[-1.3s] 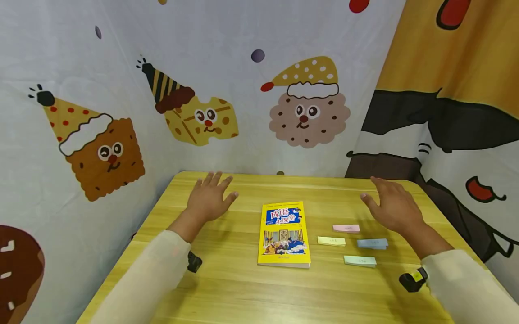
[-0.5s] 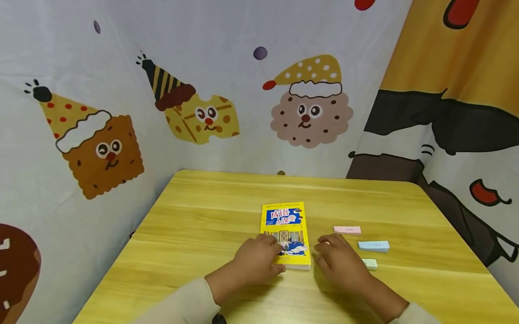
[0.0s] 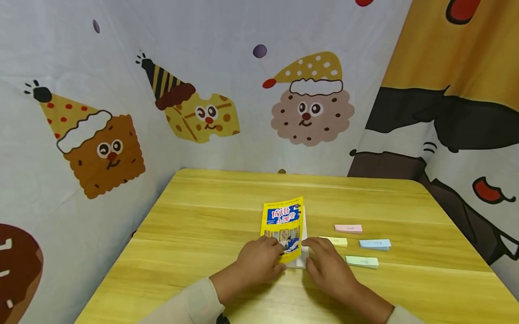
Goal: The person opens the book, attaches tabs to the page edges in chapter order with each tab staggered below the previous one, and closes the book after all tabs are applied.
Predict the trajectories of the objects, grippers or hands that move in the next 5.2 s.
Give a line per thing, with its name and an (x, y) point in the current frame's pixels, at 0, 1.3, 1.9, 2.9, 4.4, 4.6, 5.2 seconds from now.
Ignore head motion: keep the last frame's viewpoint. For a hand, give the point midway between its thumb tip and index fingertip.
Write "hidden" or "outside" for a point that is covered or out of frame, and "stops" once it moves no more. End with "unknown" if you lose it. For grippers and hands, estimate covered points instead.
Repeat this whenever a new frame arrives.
yellow-covered paperback book: (285, 232) (268, 230) stops
left hand: (285, 261) (274, 258) (270, 244) (277, 259) (275, 262) (273, 252) (257, 226)
right hand: (305, 252) (301, 259) (304, 249) (303, 258) (300, 256) (299, 246) (298, 266)

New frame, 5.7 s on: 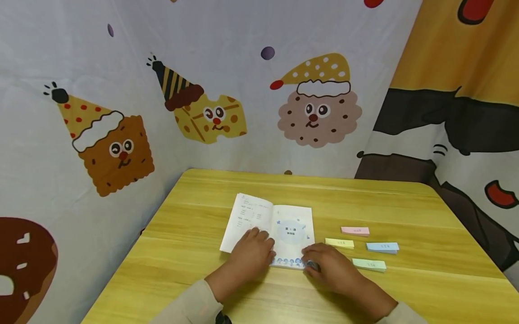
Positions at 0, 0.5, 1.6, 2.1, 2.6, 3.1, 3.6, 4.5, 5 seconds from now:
pink sticky tab: (355, 230) (355, 230) (352, 231) (351, 230) (351, 230) (350, 231) (350, 231) (325, 214) (317, 211)
right hand: (305, 268) (319, 241) (348, 231) (349, 232) (347, 232) (348, 233) (349, 233) (323, 214) (315, 210)

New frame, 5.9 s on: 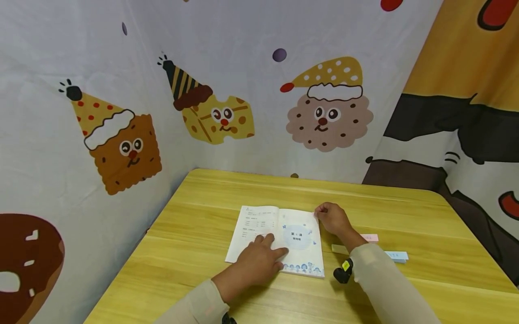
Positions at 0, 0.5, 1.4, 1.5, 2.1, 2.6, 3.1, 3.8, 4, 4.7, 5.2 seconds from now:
pink sticky tab: (323, 215) (323, 215) (324, 217) (323, 217) (246, 203) stops
left hand: (287, 261) (288, 261) (288, 261) (288, 261) (289, 265) (288, 262) (279, 237) (279, 260) (287, 264) (267, 230) (283, 260)
right hand: (319, 214) (318, 214) (317, 218) (317, 221) (330, 260) (329, 271) (314, 271) (317, 268) (314, 259) (311, 270) (313, 262)

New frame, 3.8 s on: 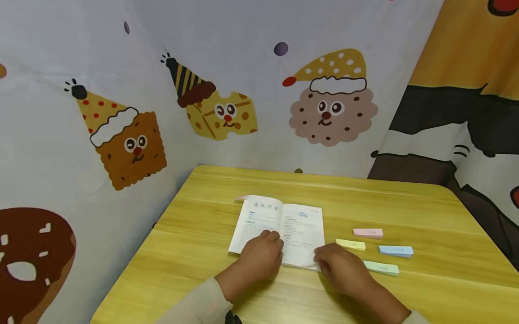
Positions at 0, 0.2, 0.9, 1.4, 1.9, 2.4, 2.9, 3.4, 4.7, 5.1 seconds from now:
left hand: (281, 254) (289, 259) (270, 225) (285, 254) (280, 233) (275, 247) (285, 247) (273, 236) (284, 250) (279, 234)
right hand: (320, 263) (316, 254) (314, 265) (315, 257) (314, 257) (315, 262) (313, 248) (315, 266) (318, 257) (314, 254)

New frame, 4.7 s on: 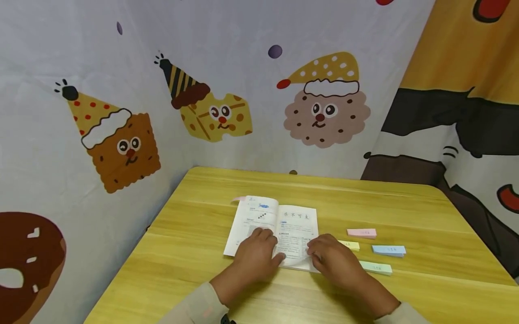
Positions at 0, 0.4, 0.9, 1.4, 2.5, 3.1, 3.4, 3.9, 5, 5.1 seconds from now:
left hand: (279, 252) (275, 235) (273, 253) (275, 233) (269, 227) (281, 255) (272, 230) (277, 252) (278, 247) (282, 252)
right hand: (313, 258) (309, 255) (312, 262) (308, 254) (307, 266) (310, 256) (308, 262) (308, 259) (308, 256) (304, 251)

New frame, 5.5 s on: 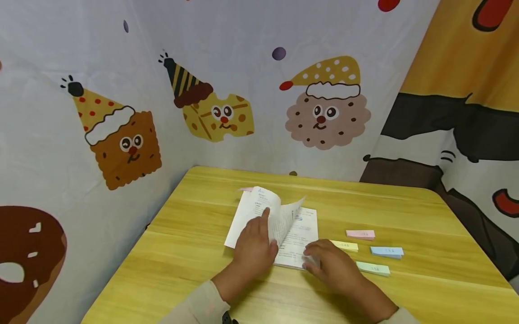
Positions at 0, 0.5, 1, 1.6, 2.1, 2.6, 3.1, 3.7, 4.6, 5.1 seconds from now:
yellow sticky tab: (345, 245) (345, 245) (345, 245) (345, 245) (345, 245) (345, 245) (345, 245) (338, 243) (338, 241) (328, 223)
left hand: (272, 227) (273, 245) (278, 242) (266, 222) (272, 244) (280, 251) stops
right hand: (306, 260) (311, 262) (305, 247) (303, 265) (305, 266) (305, 266) (339, 241) (339, 245) (339, 245) (326, 223)

